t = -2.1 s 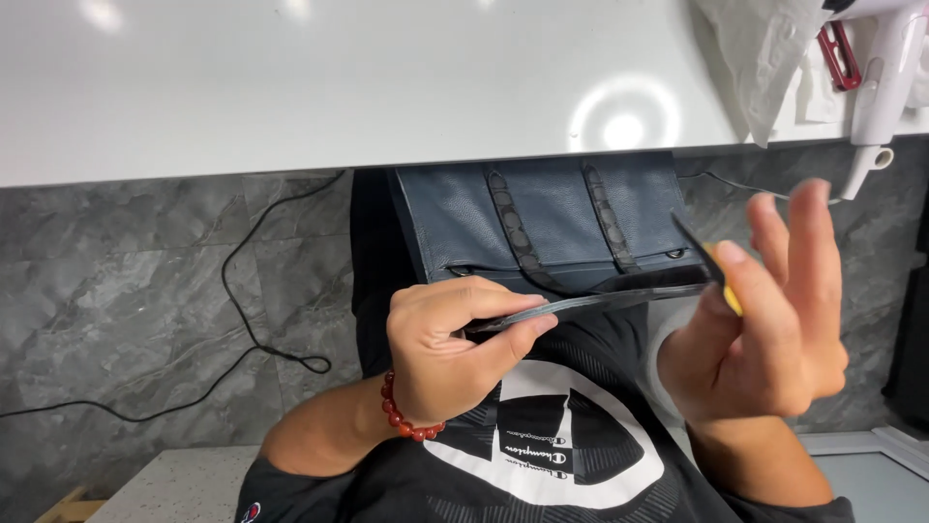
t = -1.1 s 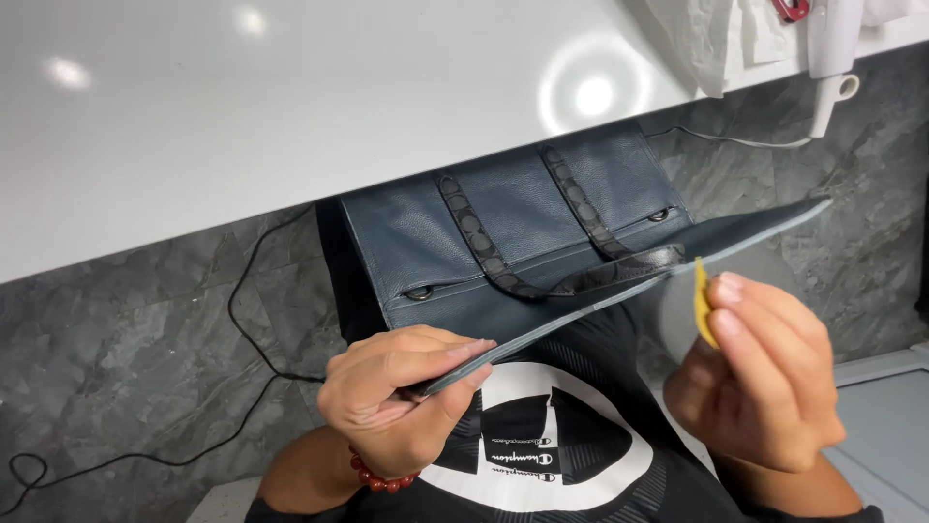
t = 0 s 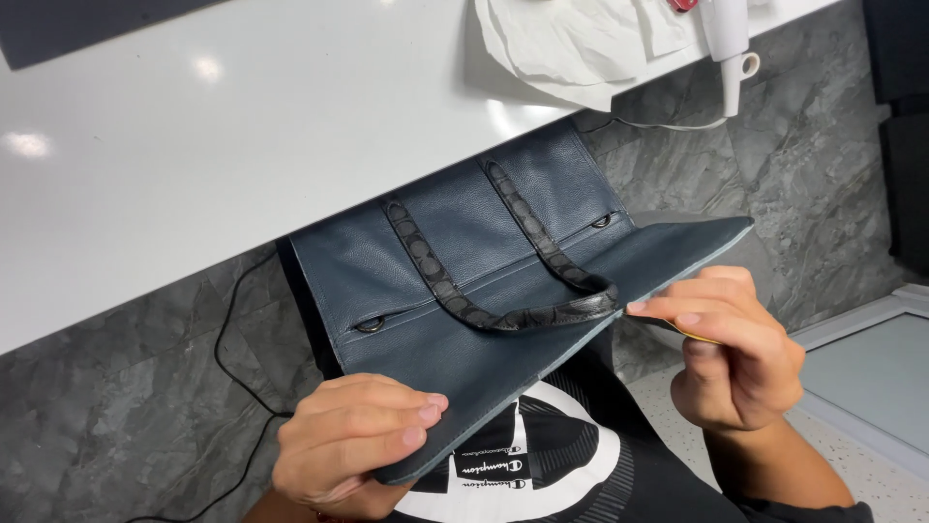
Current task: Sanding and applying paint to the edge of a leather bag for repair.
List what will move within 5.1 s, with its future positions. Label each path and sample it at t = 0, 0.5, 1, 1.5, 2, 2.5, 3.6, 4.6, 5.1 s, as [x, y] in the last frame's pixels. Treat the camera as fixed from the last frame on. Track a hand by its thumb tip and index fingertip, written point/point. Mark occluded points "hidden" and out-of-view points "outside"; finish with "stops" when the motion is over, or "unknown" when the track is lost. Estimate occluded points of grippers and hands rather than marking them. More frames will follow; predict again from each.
navy leather bag: [493, 291] [469, 306] [450, 299] [443, 282] [445, 277] [472, 280] [518, 257] [505, 256] [507, 270]
yellow and black sandpaper piece: [679, 328] [561, 243] [551, 234] [500, 342] [487, 337] [592, 306] [635, 275] [697, 234] [772, 235]
left hand: [433, 437]/[414, 418] [431, 460]/[428, 444] [437, 446]/[417, 430] [422, 389]/[406, 379] [411, 394]/[394, 387] [398, 400]/[387, 393] [429, 411]/[408, 400] [417, 416]/[395, 404] [373, 392]/[361, 383]
right hand: [708, 331]/[707, 317] [593, 223]/[586, 228] [572, 233]/[559, 226] [539, 334]/[520, 317] [519, 353]/[507, 342] [595, 320]/[595, 312] [639, 306]/[642, 300] [710, 264]/[713, 237] [787, 245]/[776, 239]

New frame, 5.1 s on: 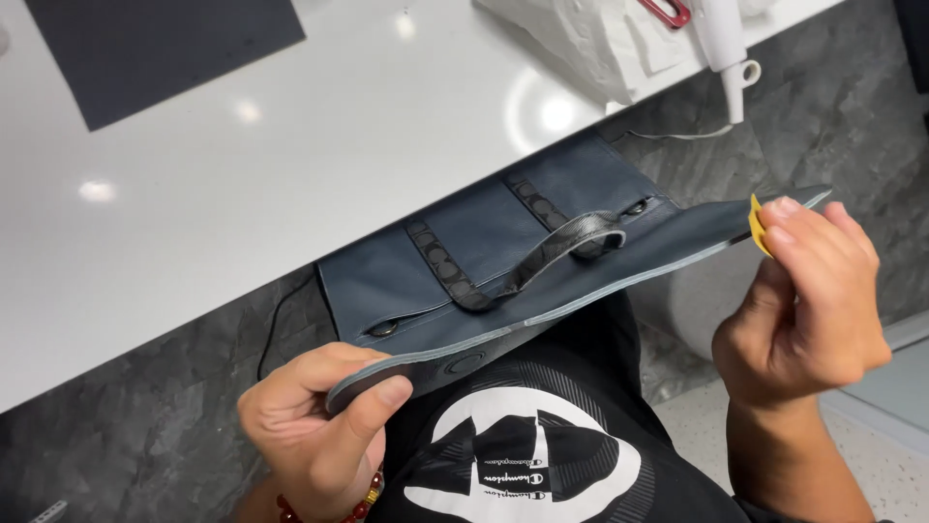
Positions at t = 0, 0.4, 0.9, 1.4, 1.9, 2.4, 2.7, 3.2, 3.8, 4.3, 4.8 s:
navy leather bag: [508, 269] [489, 277] [481, 262] [477, 259] [426, 289] [411, 298] [396, 308] [404, 321] [432, 321] [406, 315] [454, 306]
yellow and black sandpaper piece: [758, 225] [768, 285] [520, 385] [559, 333] [495, 402] [432, 468] [416, 474] [568, 445] [544, 466] [474, 468] [450, 83]
left hand: [389, 382]/[377, 373] [391, 384]/[381, 384] [396, 380]/[388, 373] [398, 381]/[386, 373] [414, 385]/[398, 379] [420, 399]/[404, 381] [420, 407]/[395, 389] [436, 409]/[406, 400] [442, 432]/[431, 429] [436, 409]/[404, 407] [440, 411]/[421, 399]
right hand: [774, 235]/[761, 228] [795, 293]/[785, 275] [575, 364]/[577, 348] [588, 340]/[599, 320] [480, 426]/[478, 415] [474, 436]/[487, 426] [457, 430]/[473, 423] [580, 415]/[602, 420] [568, 431]/[584, 439] [513, 424]/[531, 422] [468, 56]/[475, 39]

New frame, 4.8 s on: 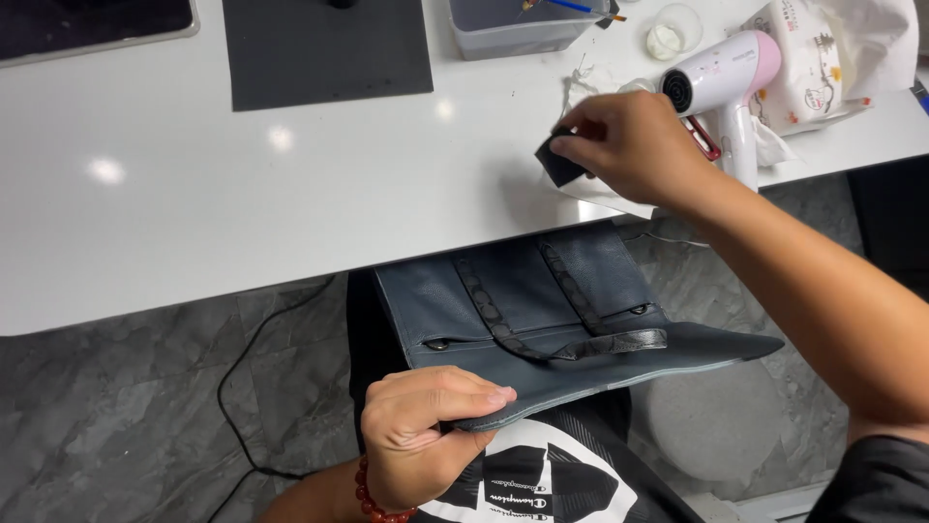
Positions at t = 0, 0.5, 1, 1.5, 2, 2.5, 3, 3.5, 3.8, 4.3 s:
yellow and black sandpaper piece: [560, 157] [529, 95] [552, 90] stops
right hand: [563, 141]/[569, 130] [534, 97]/[538, 76] [600, 50]/[611, 42] [693, 136]/[725, 153] [674, 266]/[721, 273] [657, 307]/[704, 315] [654, 315]/[692, 327] [653, 290]/[687, 300] [615, 205]/[657, 225] [571, 168]/[605, 171]

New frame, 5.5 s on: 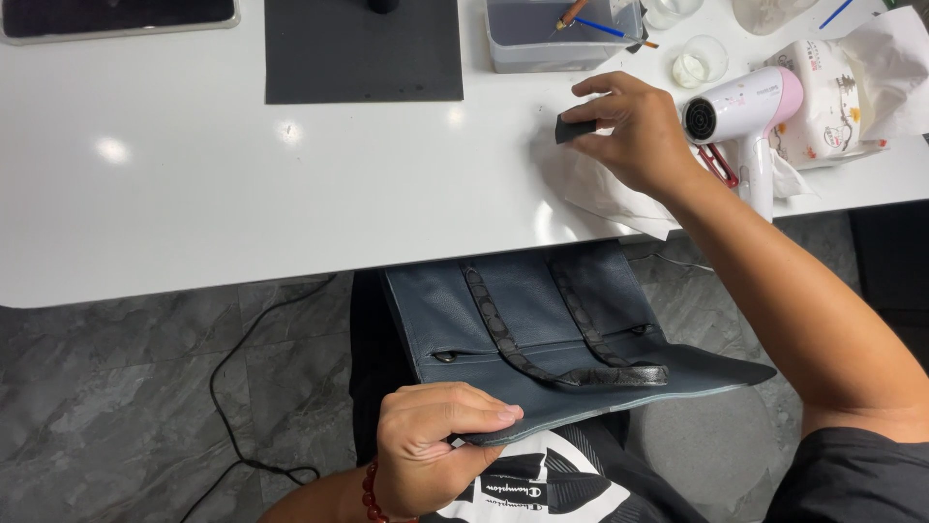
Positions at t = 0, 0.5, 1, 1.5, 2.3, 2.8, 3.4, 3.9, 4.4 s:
navy leather bag: [540, 341] [511, 334] [509, 331] [523, 322] [528, 323] [542, 329] [565, 366] [501, 376] [465, 364]
yellow and black sandpaper piece: [575, 128] [554, 153] [578, 150] [573, 143] [607, 91] stops
left hand: [505, 434]/[508, 416] [512, 399]/[503, 386] [515, 399]/[507, 385] [515, 402]/[508, 386] [512, 411]/[507, 392] [510, 420]/[507, 399] [482, 465]/[480, 441] [206, 517]/[256, 493] [250, 398]/[230, 373]
right hand: [578, 132]/[566, 111] [557, 170]/[571, 159] [562, 158]/[562, 181] [563, 158]/[570, 186] [641, 60]/[655, 87] [821, 183]/[827, 171] [722, 344]/[698, 299] [685, 277]/[662, 249] [645, 361]/[612, 300]

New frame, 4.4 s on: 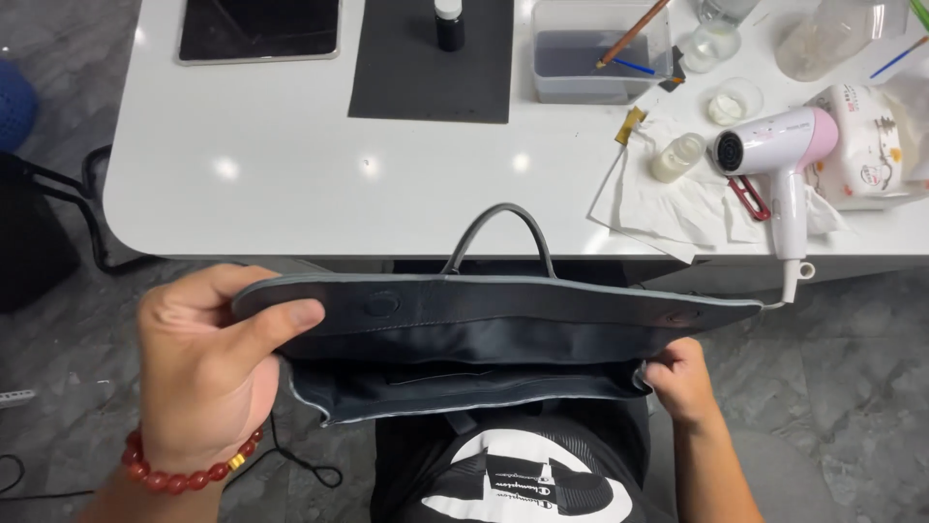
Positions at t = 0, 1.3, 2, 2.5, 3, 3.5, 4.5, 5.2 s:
navy leather bag: [479, 341] [567, 307] [566, 307] [564, 314] [566, 319] stops
thin blue paintbrush: hidden [674, 41] [756, 36] [739, 232] [739, 276] [718, 226] [728, 241] [720, 243]
left hand: [302, 312]/[292, 287] [420, 313]/[431, 285] [428, 332]/[438, 354] [426, 345]/[434, 363] [428, 352]/[436, 368] [424, 366]/[439, 373] [427, 360]/[446, 377] [468, 381]/[460, 373]
right hand: [663, 378]/[634, 318] [692, 67]/[705, 13] [782, 27]/[784, 37] [752, 241]/[753, 235] [750, 293]/[756, 291] [748, 243]/[744, 255] [747, 275]/[749, 264] [748, 261]/[737, 283]

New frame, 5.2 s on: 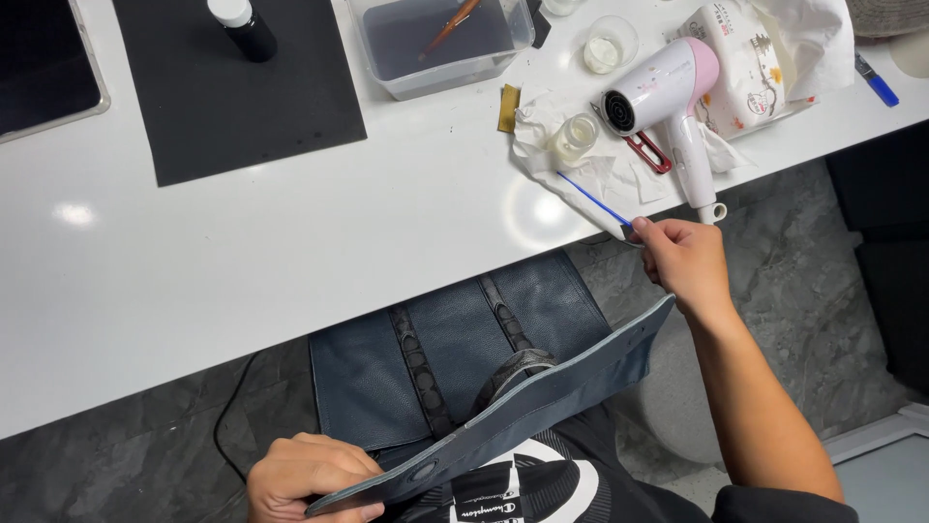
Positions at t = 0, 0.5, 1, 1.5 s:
thin blue paintbrush: [607, 208] [627, 226] [630, 212] [675, 226]
left hand: [380, 495]/[368, 490] [371, 498]/[355, 497] [373, 470]/[363, 463] [373, 475]/[360, 473]
right hand: [637, 221]/[632, 244] [661, 241]/[659, 259] [668, 228]/[672, 225] [706, 248]/[712, 239]

